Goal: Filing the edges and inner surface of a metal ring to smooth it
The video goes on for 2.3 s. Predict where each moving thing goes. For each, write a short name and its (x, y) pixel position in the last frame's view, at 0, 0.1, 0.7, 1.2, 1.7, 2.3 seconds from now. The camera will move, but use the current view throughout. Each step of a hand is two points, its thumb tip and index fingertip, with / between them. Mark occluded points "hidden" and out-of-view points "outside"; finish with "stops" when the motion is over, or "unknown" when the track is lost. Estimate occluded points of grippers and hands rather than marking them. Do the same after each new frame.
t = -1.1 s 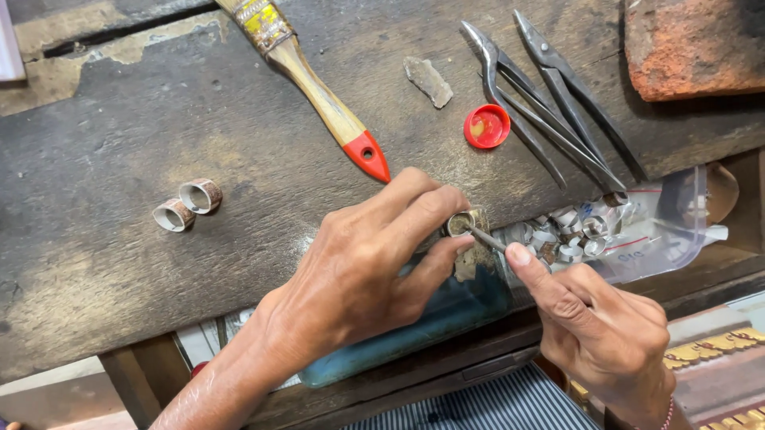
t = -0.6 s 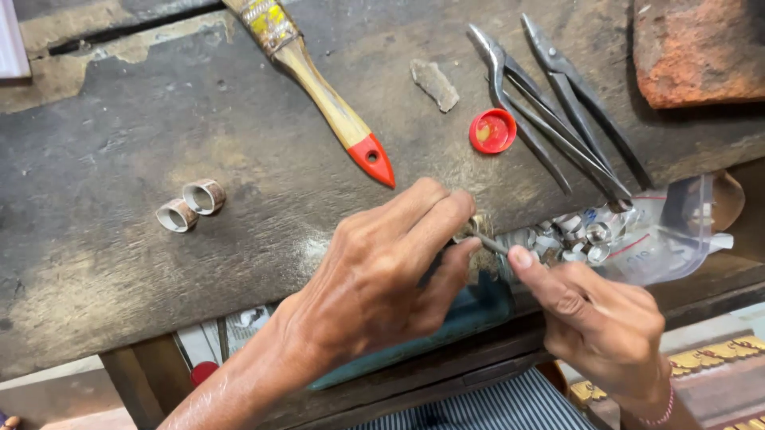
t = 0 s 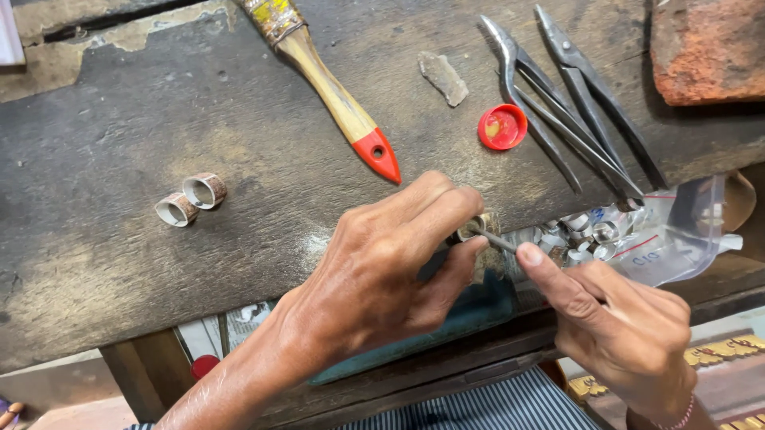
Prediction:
thin steel hand file: (495, 240) (489, 232) (485, 229) (485, 228) (492, 230) (488, 223)
right hand: (586, 269)/(530, 251) (578, 266)/(526, 245) (570, 262)/(522, 241) (576, 251)/(521, 238) (575, 249)/(527, 236) (575, 243)/(525, 230)

